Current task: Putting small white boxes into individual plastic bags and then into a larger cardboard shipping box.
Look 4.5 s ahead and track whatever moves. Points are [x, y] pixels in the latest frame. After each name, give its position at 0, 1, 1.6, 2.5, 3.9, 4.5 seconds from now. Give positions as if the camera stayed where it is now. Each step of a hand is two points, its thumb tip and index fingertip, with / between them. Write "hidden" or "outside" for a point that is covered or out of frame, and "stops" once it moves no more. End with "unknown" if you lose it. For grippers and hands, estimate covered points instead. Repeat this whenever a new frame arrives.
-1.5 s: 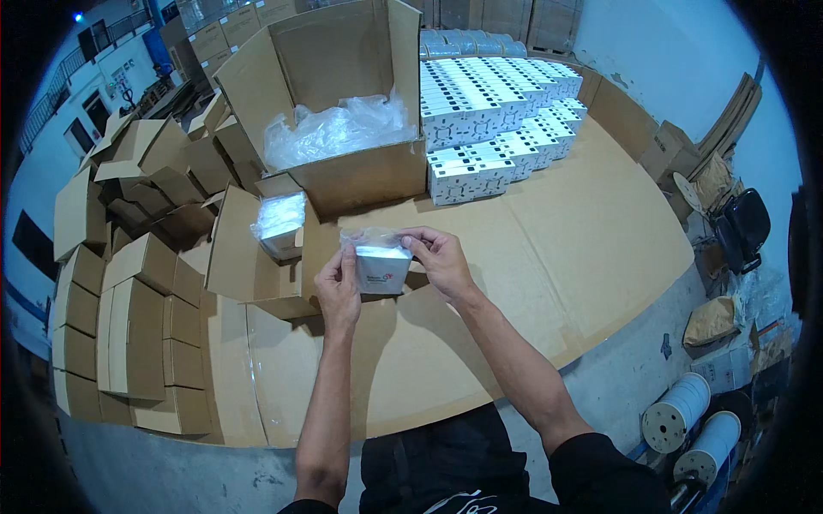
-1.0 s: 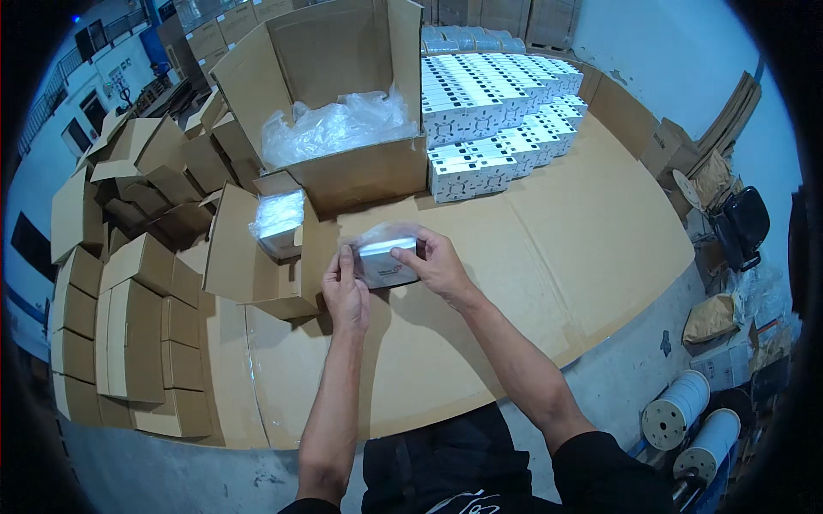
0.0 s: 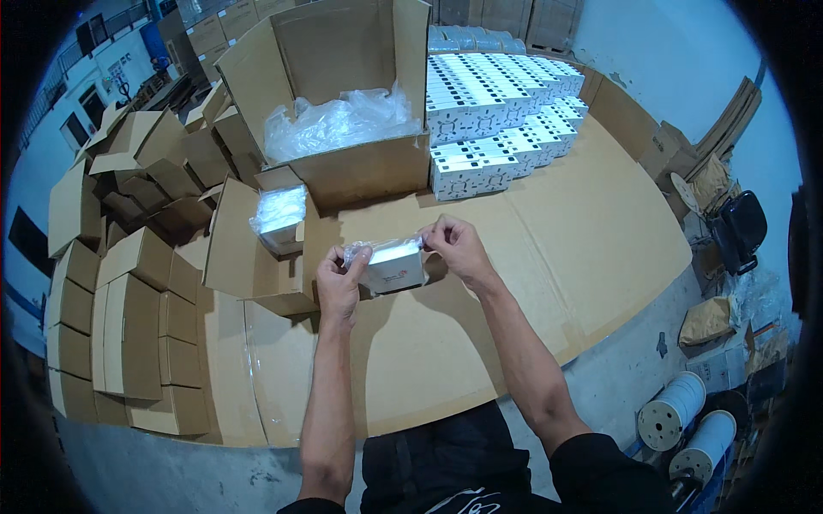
small white box in clear plastic bag: [391, 266] [401, 270] [396, 274] [255, 241] [286, 243] [279, 244]
left hand: [367, 250]/[353, 263] [379, 261]/[366, 251] [399, 272]/[387, 256] [384, 324]/[375, 299] [380, 323]/[371, 299] [370, 319]/[368, 297]
right hand: [423, 239]/[438, 247] [415, 264]/[403, 247] [416, 265]/[405, 249] [298, 229]/[289, 216] [306, 237]/[308, 228] [392, 229]/[394, 228]

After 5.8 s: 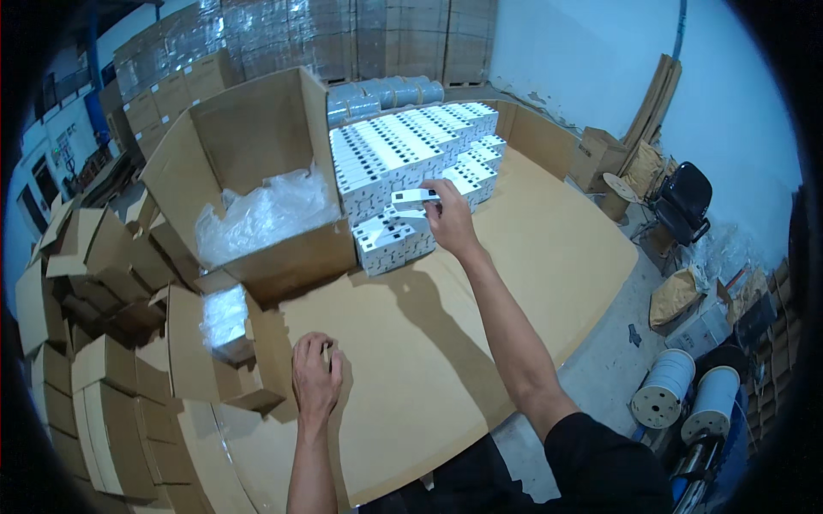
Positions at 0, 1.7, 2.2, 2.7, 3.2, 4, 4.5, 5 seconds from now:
small white box: [413, 202] [326, 330] stops
clear plastic bag: hidden hidden hidden [310, 201] [290, 150] [341, 369] [331, 375] [352, 385]
left hand: [333, 354]/[329, 344] [309, 360]/[278, 319] [268, 191]/[262, 187] [315, 171]/[309, 177] [276, 133]/[274, 139] [311, 374]/[317, 369] [292, 368]/[302, 367] [308, 369]/[319, 371]
right hand: [429, 203]/[422, 186] [378, 331]/[360, 303] [372, 332]/[363, 313] [372, 333]/[364, 315] [379, 333]/[371, 314] [358, 375]/[354, 351] [366, 371]/[365, 361] [367, 355]/[363, 357]

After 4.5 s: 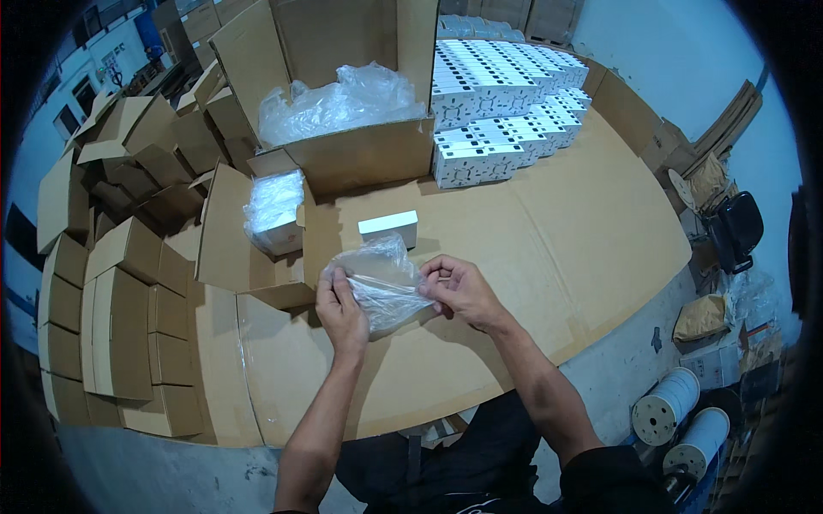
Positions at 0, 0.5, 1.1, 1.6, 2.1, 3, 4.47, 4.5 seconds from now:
clear plastic bag: [379, 285] [400, 300] [404, 288] [400, 291] [403, 289] [407, 294] [380, 273] [380, 274]
left hand: [338, 270]/[348, 271] [356, 274]/[367, 279] [411, 300]/[395, 281] [411, 300]/[393, 278] [413, 298]/[395, 280] [393, 310]/[394, 273] [390, 292]/[363, 263] [389, 292]/[364, 264]
right hand: [419, 288]/[419, 277] [423, 271]/[418, 273] [426, 265]/[429, 244] [417, 280]/[414, 271] [410, 276]/[413, 256] [409, 271]/[415, 272] [419, 231]/[413, 209] [421, 229]/[416, 208]

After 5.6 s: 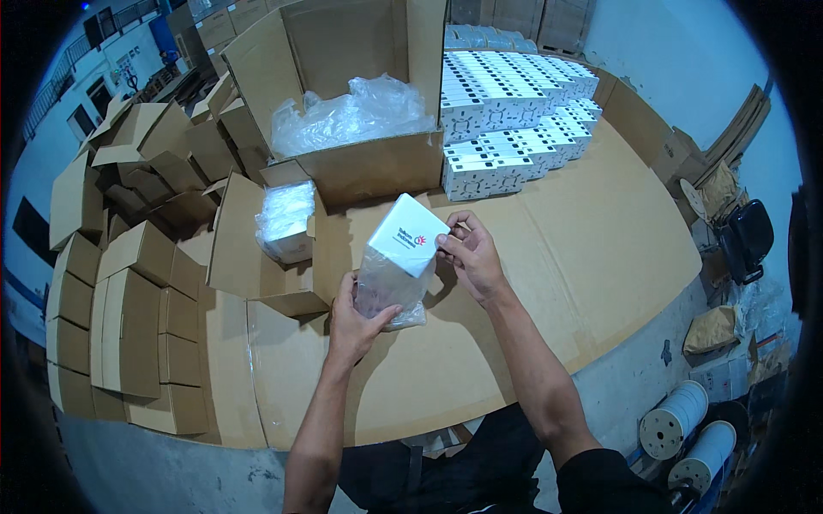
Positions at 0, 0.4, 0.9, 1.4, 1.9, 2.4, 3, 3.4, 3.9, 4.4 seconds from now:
small white box: [409, 235] [401, 255] [401, 258] [387, 250] [389, 268] [390, 265] [394, 266] [400, 268] stops
clear plastic bag: [391, 288] [392, 288] [395, 283] [386, 269] [389, 265] [390, 260] [393, 261] [399, 265] stops
left hand: [402, 308]/[375, 277] [401, 308]/[375, 278] [378, 262]/[384, 260] [362, 255]/[369, 252] [355, 251]/[363, 238] [356, 253]/[362, 239] [364, 251]/[365, 241] [378, 261]/[377, 253] [374, 258]/[363, 241] [377, 259]/[380, 253]
right hand: [438, 239]/[446, 225] [428, 247]/[435, 232] [429, 246]/[433, 238] [412, 250]/[404, 246] [422, 239]/[407, 235] [430, 236]/[412, 229] [405, 266]/[402, 241] [411, 259]/[404, 245] [420, 250]/[413, 238] [418, 255]/[411, 249]

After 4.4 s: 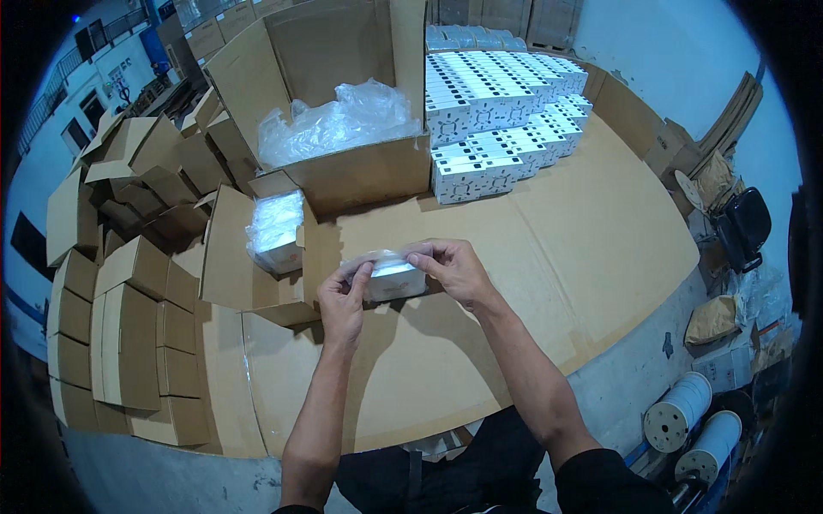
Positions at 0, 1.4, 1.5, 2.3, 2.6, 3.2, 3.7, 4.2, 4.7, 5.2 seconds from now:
small white box: [393, 279] [401, 276] [400, 276] [407, 266] [340, 213] [273, 264] stops
clear plastic bag: [391, 275] [400, 276] [399, 276] [405, 266] [338, 213] [272, 265] stops
left hand: [368, 266]/[371, 259] [384, 277]/[373, 256] [388, 283]/[381, 260] [390, 306]/[377, 281] [407, 318]/[397, 292] [410, 312]/[402, 291] [412, 317]/[403, 294] [395, 320]/[392, 297] [395, 316]/[395, 298] [384, 314]/[386, 300]
right hand: [409, 261]/[402, 255] [414, 270]/[404, 257] [413, 271]/[404, 258] [434, 252]/[428, 241] [389, 212]/[383, 197] [300, 241]/[287, 232] [306, 249]/[296, 237] [293, 265]/[290, 239] [476, 211]/[472, 209] [520, 121]/[520, 98]

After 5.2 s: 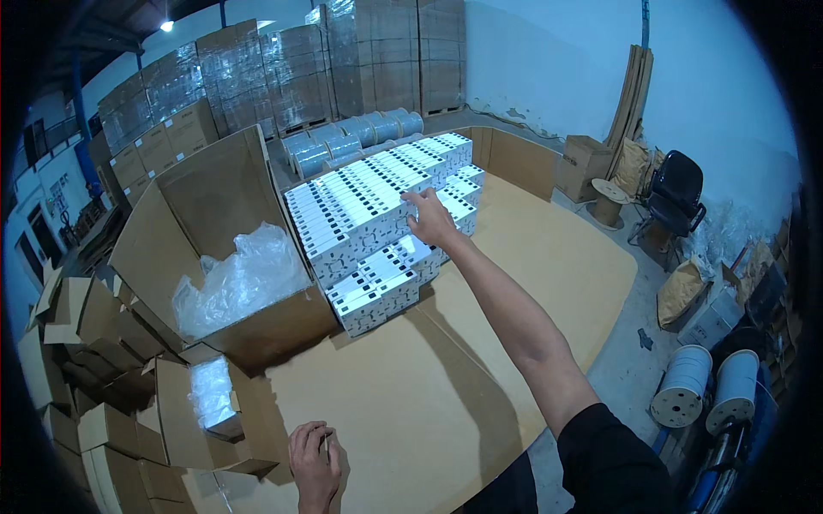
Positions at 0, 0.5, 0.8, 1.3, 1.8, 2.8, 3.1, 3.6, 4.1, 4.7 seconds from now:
small white box: [400, 212] [410, 230] [409, 253] [326, 400] [314, 398] [320, 401] stops
clear plastic bag: hidden hidden hidden hidden hidden hidden hidden hidden [270, 250] [212, 194]
left hand: [332, 446]/[330, 434] [332, 443]/[329, 433] [327, 432]/[323, 423] [297, 407]/[305, 397] [309, 411]/[280, 384] [319, 416]/[293, 390] [285, 398]/[274, 386] [255, 244]/[249, 235] [274, 240]/[280, 230] [186, 195]/[189, 198]
right hand: [411, 222]/[406, 199] [425, 228]/[417, 210] [420, 257]/[416, 240] [345, 399]/[337, 383] [347, 397]/[345, 378] [356, 412]/[347, 375] [359, 415]/[355, 375] [356, 420]/[354, 379] stops

